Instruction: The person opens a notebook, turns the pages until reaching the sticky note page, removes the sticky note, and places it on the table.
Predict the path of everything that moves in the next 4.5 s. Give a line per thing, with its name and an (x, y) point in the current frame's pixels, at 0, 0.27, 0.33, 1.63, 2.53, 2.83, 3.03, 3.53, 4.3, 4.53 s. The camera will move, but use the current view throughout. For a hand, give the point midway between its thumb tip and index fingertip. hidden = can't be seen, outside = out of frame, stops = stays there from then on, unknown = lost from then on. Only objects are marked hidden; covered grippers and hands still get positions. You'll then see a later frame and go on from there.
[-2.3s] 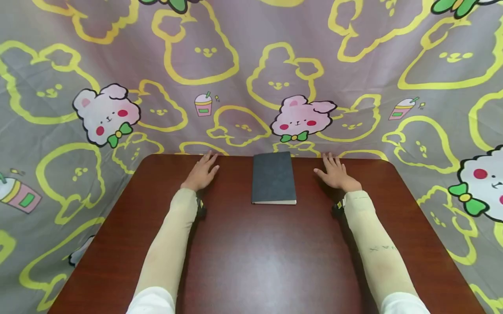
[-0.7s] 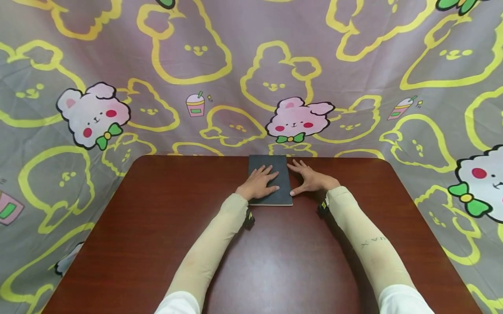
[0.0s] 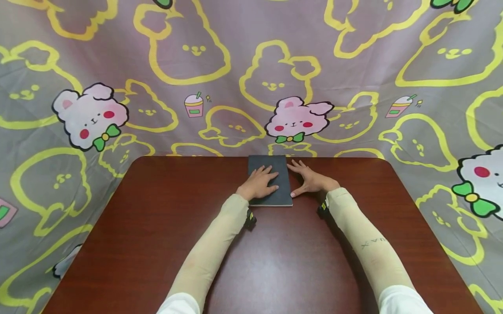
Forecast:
dark-covered notebook with white pages: (270, 181) (269, 180) (270, 179) (267, 178) (258, 178) (252, 179) stops
left hand: (279, 180) (278, 178) (278, 177) (276, 158) (238, 153) (223, 159) (216, 165) (226, 177) (241, 180) (241, 180)
right hand: (288, 179) (288, 178) (289, 176) (274, 164) (279, 181) unknown

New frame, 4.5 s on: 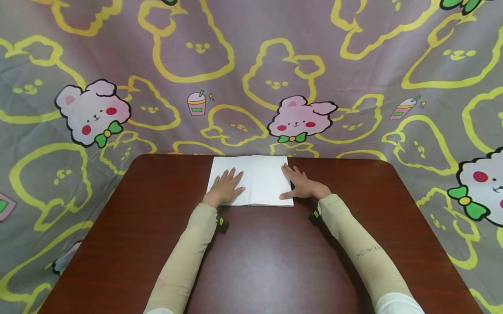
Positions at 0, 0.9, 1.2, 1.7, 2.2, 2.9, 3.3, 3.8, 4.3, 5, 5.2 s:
left hand: (243, 179) (249, 184) (257, 189) (268, 199) (267, 198) (262, 198) (257, 194) (251, 183) (243, 177) (220, 183) (215, 186)

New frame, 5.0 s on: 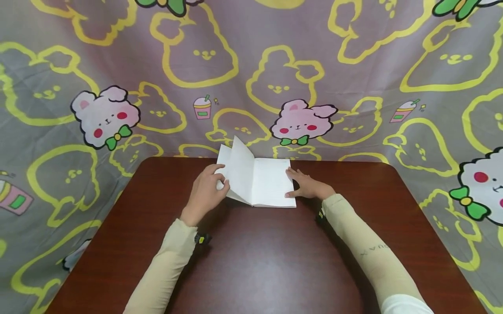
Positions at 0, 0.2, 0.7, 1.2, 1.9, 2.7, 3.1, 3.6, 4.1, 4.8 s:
left hand: (224, 183) (218, 186) (212, 198) (212, 204) (229, 185) unknown

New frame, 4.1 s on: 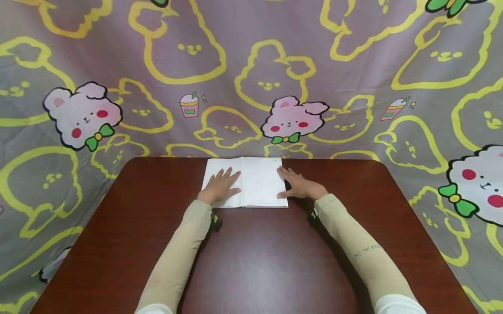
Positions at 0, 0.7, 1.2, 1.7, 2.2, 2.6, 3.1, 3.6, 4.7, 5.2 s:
left hand: (240, 180) (240, 180) (242, 183) (254, 189) (260, 204) (259, 204) (260, 202) (256, 202) (243, 191) (237, 178)

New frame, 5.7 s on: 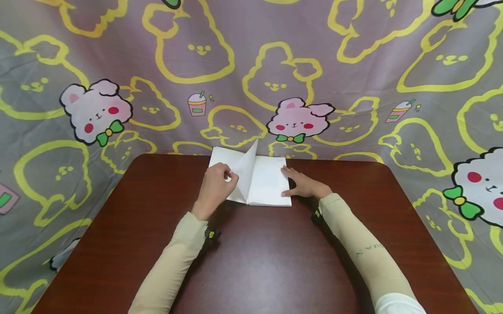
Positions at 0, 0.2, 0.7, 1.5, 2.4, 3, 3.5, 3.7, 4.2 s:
left hand: (230, 176) (222, 181) (207, 194) (203, 204) (236, 183) (246, 176) (240, 178) stops

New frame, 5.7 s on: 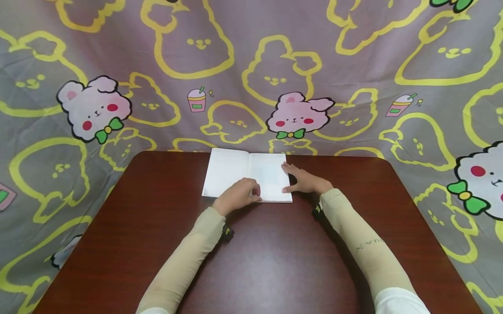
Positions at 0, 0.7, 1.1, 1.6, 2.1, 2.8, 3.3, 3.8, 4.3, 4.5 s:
left hand: (259, 199) (257, 197) (252, 194) (244, 190) (239, 178) (222, 180) (213, 186) (210, 191) (207, 197) (207, 198)

